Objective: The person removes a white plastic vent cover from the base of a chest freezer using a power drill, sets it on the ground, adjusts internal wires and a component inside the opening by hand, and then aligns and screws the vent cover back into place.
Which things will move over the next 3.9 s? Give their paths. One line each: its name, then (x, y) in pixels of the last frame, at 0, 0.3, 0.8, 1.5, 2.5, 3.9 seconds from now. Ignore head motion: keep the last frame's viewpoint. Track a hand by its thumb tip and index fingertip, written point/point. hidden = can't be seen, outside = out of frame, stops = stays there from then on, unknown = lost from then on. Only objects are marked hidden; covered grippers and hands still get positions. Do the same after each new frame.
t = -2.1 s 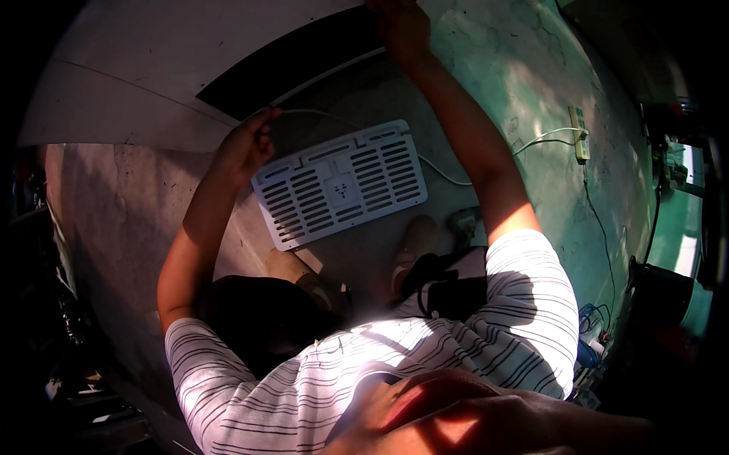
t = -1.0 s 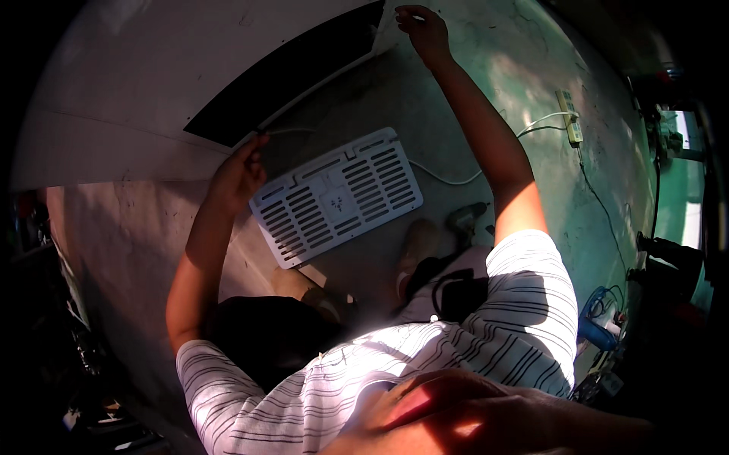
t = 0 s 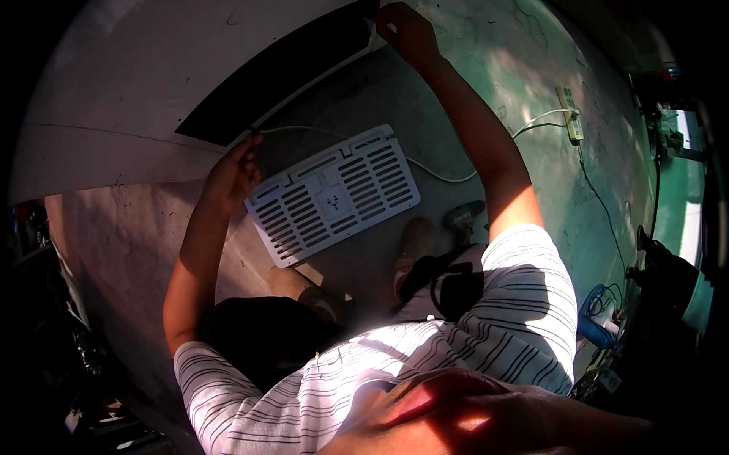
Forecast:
left hand: (248, 137)/(258, 139) (252, 136)/(262, 139) (249, 137)/(259, 140) (252, 136)/(261, 139) (255, 135)/(263, 138) (263, 139)/(271, 141)
right hand: (383, 14)/(385, 8) outside (376, 9)/(374, 5) (390, 7)/(394, 2) (387, 65)/(389, 62) (387, 50)/(392, 42)

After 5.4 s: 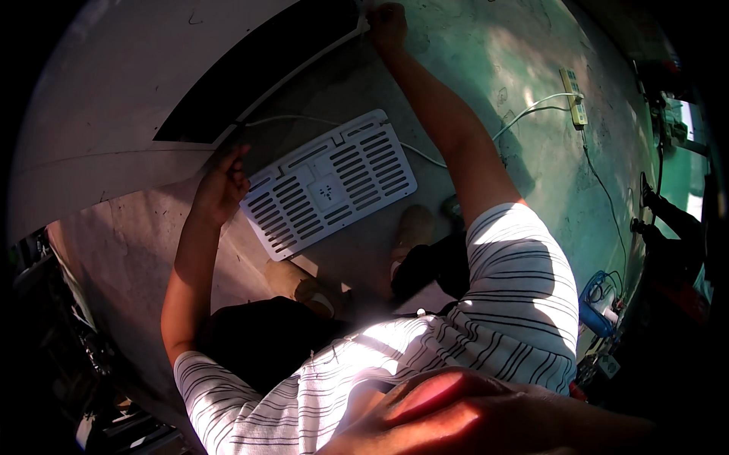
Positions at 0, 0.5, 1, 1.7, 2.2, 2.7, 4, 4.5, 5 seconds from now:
left hand: (235, 150)/(245, 148) (236, 150)/(245, 147) (239, 148)/(249, 146) (243, 142)/(252, 140) (233, 160)/(242, 158) (235, 150)/(245, 149) (249, 154)/(257, 155) (244, 156)/(252, 156) (251, 153)/(262, 153)
right hand: (374, 8)/(379, 9) (371, 8)/(373, 8) (372, 10)/(374, 7) (421, 8)/(421, 7) outside (405, 28)/(406, 29) (414, 20)/(414, 18) (414, 6)/(417, 8) (454, 39)/(457, 39)

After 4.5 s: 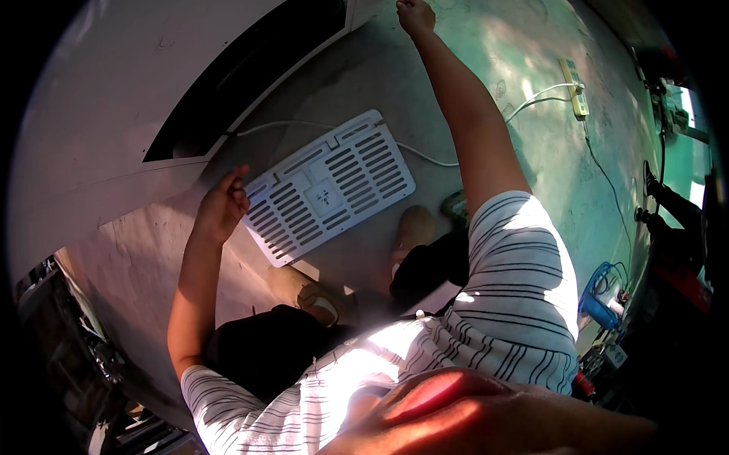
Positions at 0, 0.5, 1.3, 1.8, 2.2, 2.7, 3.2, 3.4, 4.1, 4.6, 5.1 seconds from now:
left hand: (232, 171)/(241, 170) (239, 168)/(250, 166) (167, 165)/(180, 159) (149, 161)/(149, 171) (181, 172)/(181, 176) (243, 203)/(247, 205) (179, 168)/(178, 166) (177, 161)/(177, 160) (215, 172)/(218, 171) (176, 169)/(172, 166) (174, 165)/(171, 165)
right hand: (395, 0)/(399, 2) (439, 31)/(441, 30) (424, 23)/(429, 11) (411, 23)/(419, 20) (408, 21)/(420, 20) (403, 20)/(415, 19) (404, 28)/(413, 26) (401, 31)/(411, 29) (404, 33)/(412, 31) (395, 33)/(404, 31) (400, 38)/(406, 35)

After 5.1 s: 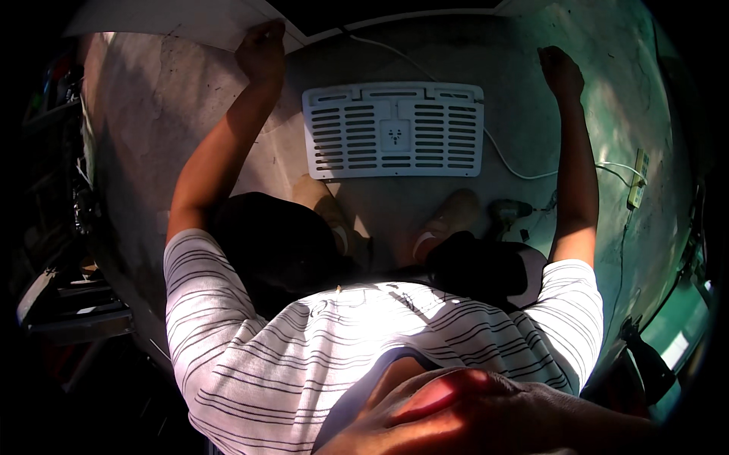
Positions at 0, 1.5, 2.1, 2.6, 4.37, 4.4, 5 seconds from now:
small red-handled tool: hidden hidden hidden hidden (222, 151) (221, 150) (260, 145)
left hand: (281, 24)/(276, 25) (301, 53)/(309, 53) (290, 28)/(284, 39) (312, 60)/(311, 63) (213, 138)/(224, 147) (214, 139)/(225, 147) (200, 79)/(206, 131)
right hand: (540, 50)/(543, 51) (536, 51)/(540, 53) (534, 52)/(538, 54) (534, 55)/(539, 57) (348, 47)/(340, 49) (350, 42)/(341, 43) (363, 33)/(361, 29)

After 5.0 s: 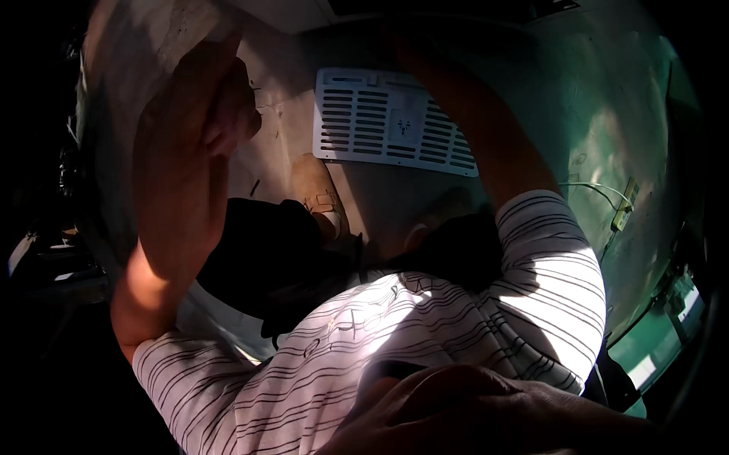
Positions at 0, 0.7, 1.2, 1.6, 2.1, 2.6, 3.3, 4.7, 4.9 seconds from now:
small red-handled tool: (266, 127) (499, 165) (520, 137) (508, 124) (523, 130) (510, 130) (515, 139) (516, 155) (524, 163)
left hand: (240, 53)/(241, 115) (504, 122)/(495, 183) (519, 101)/(513, 151) (518, 94)/(514, 148) (521, 95)/(514, 147) (515, 97)/(511, 151) (515, 101)/(511, 152) (520, 122)/(510, 168) (530, 132)/(519, 180)
right hand: (376, 20)/(373, 15) (338, 37)/(336, 35) (319, 38)/(316, 39) (343, 25)/(344, 22) (312, 37)/(310, 37) (322, 29)/(322, 30) (323, 33)/(325, 36) unknown

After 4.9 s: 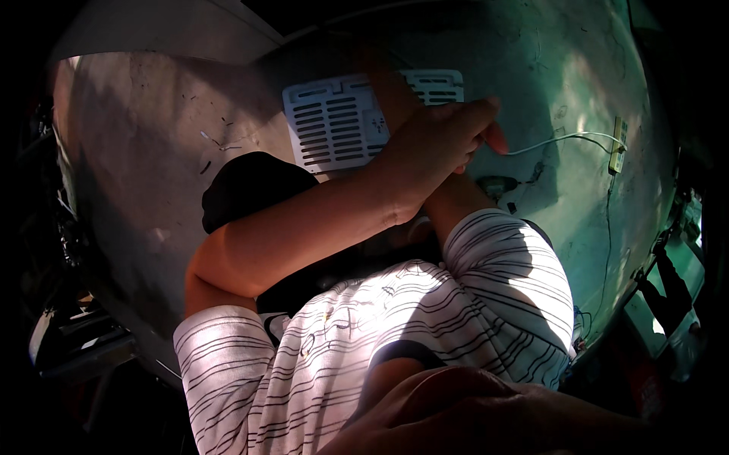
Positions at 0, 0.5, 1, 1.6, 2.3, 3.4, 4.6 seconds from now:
left hand: (495, 105)/(494, 155) (494, 113)/(495, 163) (485, 109)/(488, 158) (483, 106)/(487, 157) (479, 103)/(480, 150) (414, 96)/(416, 136) (416, 97)/(418, 137)

